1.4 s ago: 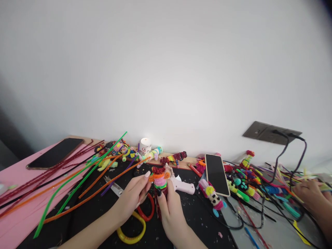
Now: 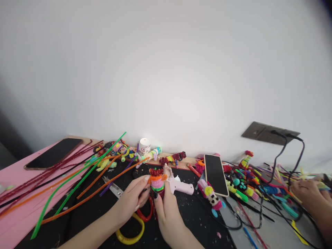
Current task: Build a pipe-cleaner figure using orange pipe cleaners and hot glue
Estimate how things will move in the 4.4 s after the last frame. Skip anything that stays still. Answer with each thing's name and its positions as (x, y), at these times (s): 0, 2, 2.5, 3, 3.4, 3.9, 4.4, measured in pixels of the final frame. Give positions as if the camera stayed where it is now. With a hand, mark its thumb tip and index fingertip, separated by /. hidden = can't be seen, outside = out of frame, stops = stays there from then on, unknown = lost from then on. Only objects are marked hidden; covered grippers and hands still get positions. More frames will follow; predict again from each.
red pipe-cleaner figure with orange, pink and green bands: (157, 187) (163, 187) (158, 196) (152, 206) (147, 214) stops
black pipe cleaner: hidden hidden hidden hidden hidden (125, 170) (152, 175)
long orange pipe cleaner: (98, 192) (98, 192) (98, 192) (98, 192) (102, 177) (100, 177) (93, 183)
left hand: (152, 176)/(146, 191) (146, 173)/(148, 181) (147, 174)/(144, 181) (113, 159)/(108, 165) (135, 176)/(130, 178) (126, 158)/(123, 161) (148, 163)/(138, 159)
right hand: (158, 194)/(154, 181) (161, 190)/(160, 175) unknown

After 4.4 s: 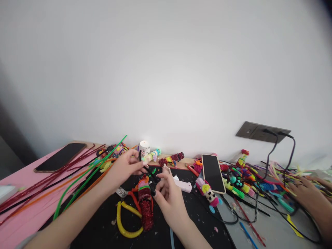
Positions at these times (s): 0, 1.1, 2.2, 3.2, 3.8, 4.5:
black pipe cleaner: (151, 173) (161, 189) (163, 195) (154, 177) (145, 175) (166, 185)
left hand: (147, 162)/(138, 159) (148, 177)/(142, 192) (147, 184)/(147, 196) (147, 179)/(149, 180) (146, 174)/(144, 186) (151, 187)/(156, 179)
right hand: (157, 190)/(157, 180) (160, 189)/(161, 196) (156, 195)/(157, 205) (162, 188)/(158, 201) (158, 194)/(158, 193) (169, 180)/(169, 186)

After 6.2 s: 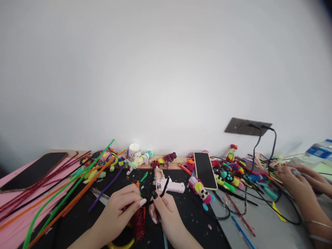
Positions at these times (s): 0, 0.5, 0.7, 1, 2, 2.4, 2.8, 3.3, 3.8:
black pipe cleaner: (155, 199) (155, 195) (155, 199) (156, 196) (150, 204) (151, 201) (154, 196) stops
left hand: (142, 198)/(142, 212) (140, 197)/(143, 203) (143, 203)/(141, 216) (141, 198)/(137, 211) (138, 193)/(137, 202) (140, 195)/(138, 201) (138, 196)/(141, 195) (142, 200)/(146, 192) (143, 200)/(146, 192)
right hand: (154, 192)/(152, 213) (156, 187)/(153, 208) (156, 188)/(158, 209) (155, 193)/(155, 212) (152, 204)/(151, 218) (153, 204)/(152, 218) (155, 195)/(153, 213) (156, 188)/(157, 204) (156, 188)/(157, 208)

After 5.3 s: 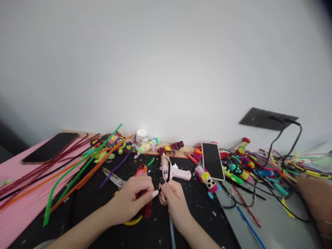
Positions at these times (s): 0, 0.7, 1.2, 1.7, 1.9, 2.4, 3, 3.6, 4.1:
left hand: (156, 190)/(146, 202) (152, 183)/(153, 195) (150, 182)/(150, 191) (152, 181)/(147, 193) (153, 185)/(146, 197) (151, 187)/(153, 192) (154, 192)/(152, 203) (152, 183)/(153, 195) (154, 191)/(151, 202)
right hand: (161, 180)/(164, 199) (160, 177)/(157, 196) (159, 178)/(161, 199) (163, 176)/(165, 198) (162, 178)/(164, 198) (162, 177)/(166, 196) (159, 181)/(164, 201) (162, 177)/(162, 195) (163, 178)/(166, 192)

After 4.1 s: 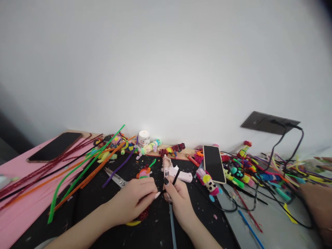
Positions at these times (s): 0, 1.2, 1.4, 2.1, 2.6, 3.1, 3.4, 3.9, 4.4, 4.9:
black pipe cleaner: (166, 189) (159, 183) (159, 184) (142, 177) (157, 162) (167, 170) (172, 174) (173, 171) (177, 176) (174, 173)
orange-red lighter: (193, 161) (193, 161) (193, 161) (189, 156) (190, 160) (186, 181) stops
left hand: (156, 192)/(153, 204) (152, 175)/(156, 180) (154, 178)/(159, 182) (151, 159)/(151, 169) (162, 155)/(164, 155) (171, 164)/(169, 176) (176, 172)/(175, 179) (177, 175)/(175, 183) (177, 181)/(173, 190) (175, 178)/(170, 188)
right hand: (166, 180)/(168, 193) (160, 183)/(158, 191) (157, 187)/(154, 196) (195, 157)/(190, 158) (187, 158)/(183, 159) (189, 171)/(183, 189) (189, 170)/(185, 188) (189, 170)/(184, 189) (187, 171)/(184, 189) (184, 173)/(185, 187)

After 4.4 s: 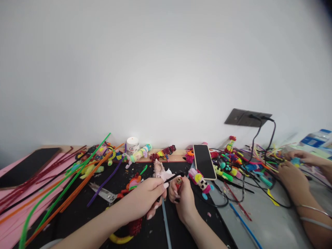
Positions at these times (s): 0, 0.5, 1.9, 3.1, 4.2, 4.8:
left hand: (168, 186)/(165, 196) (166, 183)/(161, 195) (164, 183)/(161, 195) (164, 181)/(159, 191) (167, 181)/(161, 192) (167, 181)/(161, 194)
right hand: (178, 174)/(177, 192) (176, 176)/(177, 191) (174, 180)/(176, 192) (176, 174)/(177, 192) (174, 181)/(176, 192) (175, 178)/(177, 193)

